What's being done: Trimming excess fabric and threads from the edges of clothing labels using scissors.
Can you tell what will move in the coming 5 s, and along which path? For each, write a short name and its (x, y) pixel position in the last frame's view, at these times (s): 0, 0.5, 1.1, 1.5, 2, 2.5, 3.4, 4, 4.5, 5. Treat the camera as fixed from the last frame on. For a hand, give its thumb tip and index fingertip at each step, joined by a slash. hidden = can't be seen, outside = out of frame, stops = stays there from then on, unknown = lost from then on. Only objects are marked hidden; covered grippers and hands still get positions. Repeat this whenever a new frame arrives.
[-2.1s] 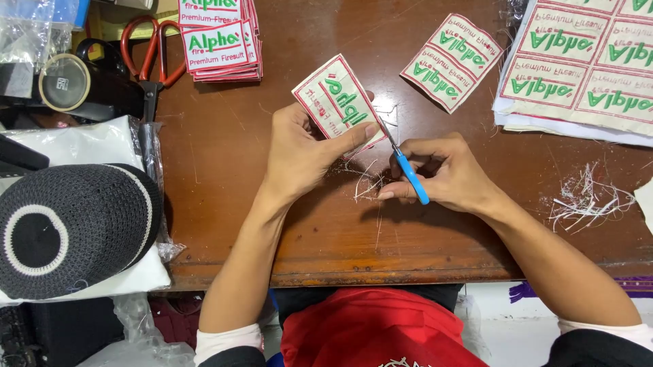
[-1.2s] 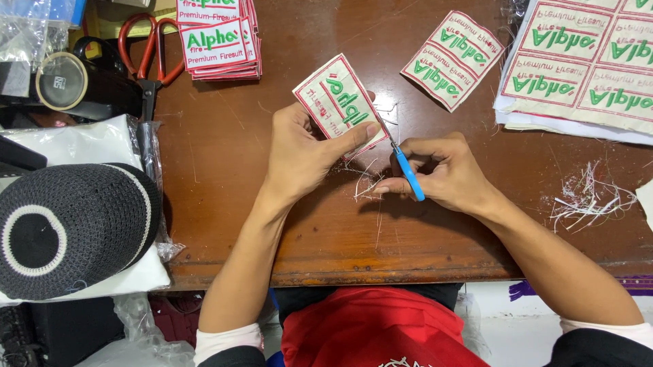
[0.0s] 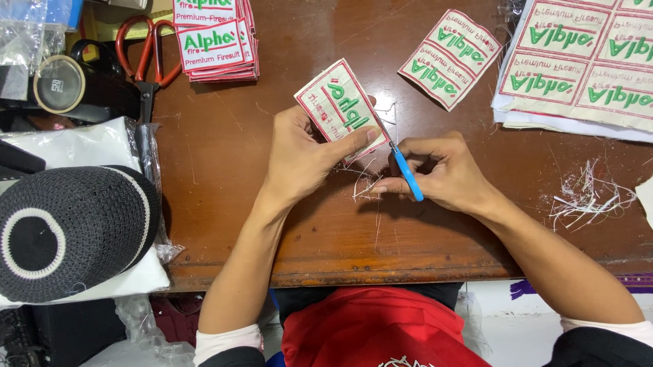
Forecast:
embroidered Alpha label: (342, 110) (343, 113) (344, 112) (344, 113) (347, 117) (351, 119) (353, 122) (349, 119) stops
left hand: (386, 134)/(371, 111) (382, 138)/(370, 113) (385, 135)/(370, 112) (373, 127)/(358, 109) (378, 131)/(363, 111) (378, 132)/(362, 113) (379, 136)/(363, 115) (377, 124)/(362, 109) (380, 122)/(364, 106) (374, 123)/(357, 102)

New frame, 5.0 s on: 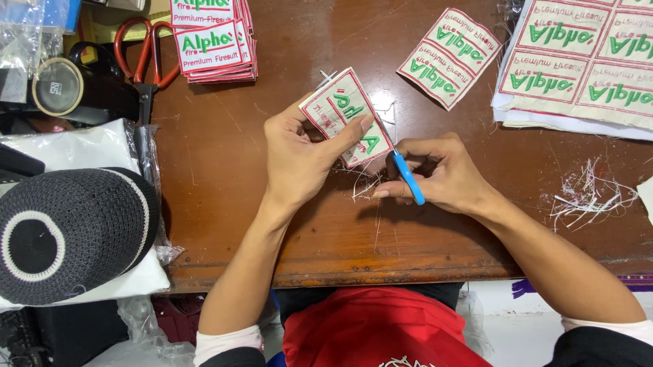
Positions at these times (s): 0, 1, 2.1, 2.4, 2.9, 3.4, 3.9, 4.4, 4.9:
embroidered Alpha label: (346, 118) (348, 120) (351, 121) (352, 122) (354, 124) (351, 125) (356, 129) (358, 131) (361, 133)

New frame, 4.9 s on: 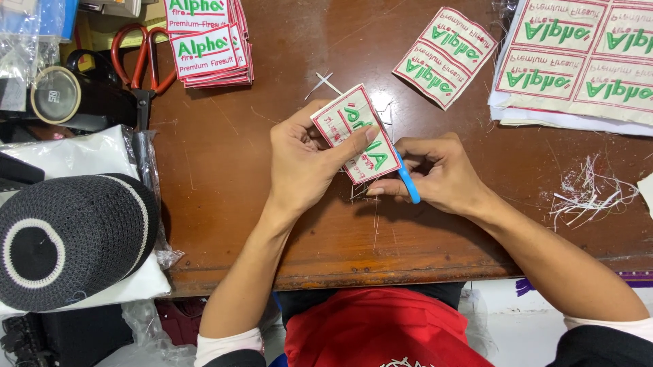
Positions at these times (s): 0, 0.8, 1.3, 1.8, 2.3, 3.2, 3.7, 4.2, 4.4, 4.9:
embroidered Alpha label: (356, 135) (356, 138) (358, 137) (361, 142) (360, 140) (360, 146) stops

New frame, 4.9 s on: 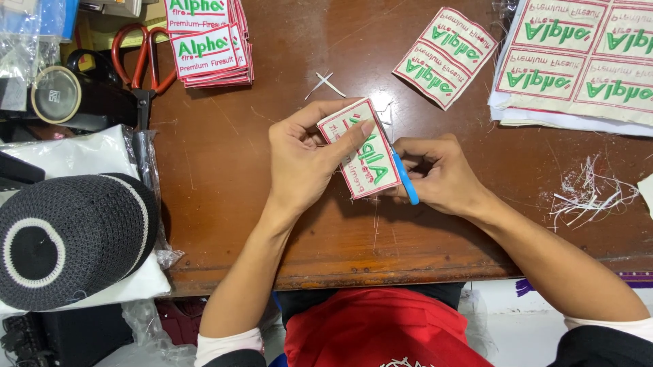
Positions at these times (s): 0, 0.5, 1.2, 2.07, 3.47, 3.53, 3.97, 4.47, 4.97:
left hand: (372, 127)/(359, 102) (371, 123)/(356, 98) (371, 123)/(356, 97) (372, 126)/(357, 99) (378, 130)/(364, 102) (378, 129)/(364, 102) (374, 123)/(364, 111) (376, 124)/(370, 117) (379, 125)/(372, 116)

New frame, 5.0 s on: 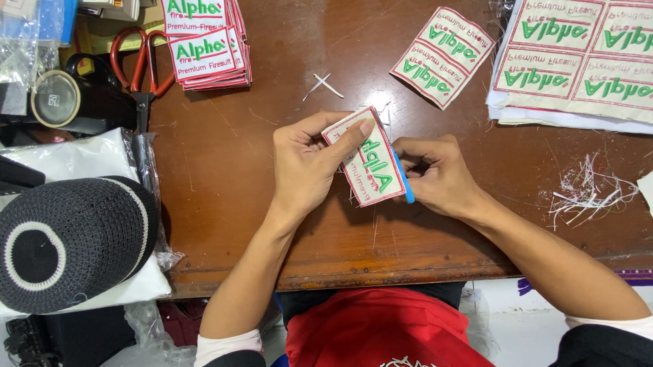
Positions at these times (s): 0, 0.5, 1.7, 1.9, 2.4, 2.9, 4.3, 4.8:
embroidered Alpha label: (364, 156) (366, 157) (369, 159) (368, 158) (368, 163) (370, 163) (372, 168) (374, 167)

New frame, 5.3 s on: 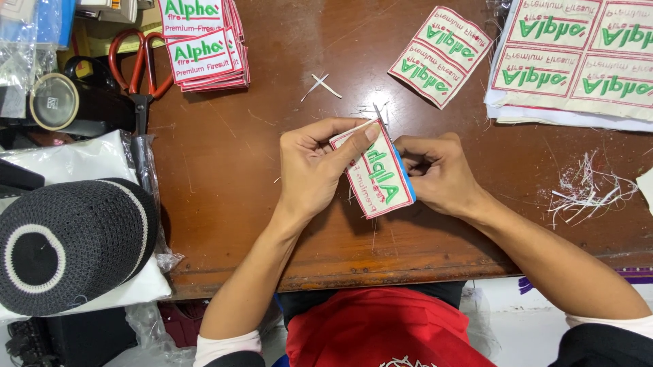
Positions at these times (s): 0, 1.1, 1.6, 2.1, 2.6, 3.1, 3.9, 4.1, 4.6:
embroidered Alpha label: (372, 168) (372, 172) (358, 153) (348, 143) (352, 153) (354, 159) (349, 120) (332, 108) (325, 107)
blue-handled scissors: (399, 158) (398, 157) (409, 132) (452, 103) (451, 101) (428, 122) (443, 105) (416, 129) (391, 155)
left hand: (379, 132)/(375, 121) (379, 136)/(376, 125) (363, 122)/(358, 112) (350, 114)/(349, 103) (374, 148)/(365, 100) (380, 156)/(374, 117) (383, 130)/(378, 114) (367, 120)/(363, 108) (369, 112)/(353, 100)
right hand: (373, 176)/(393, 174) (375, 175)/(394, 174) (385, 159)/(398, 157) (415, 140)/(426, 128) (400, 131)/(415, 110) (393, 154)/(406, 132) (395, 133)/(412, 126) (384, 169)/(396, 155) (366, 191)/(376, 174)

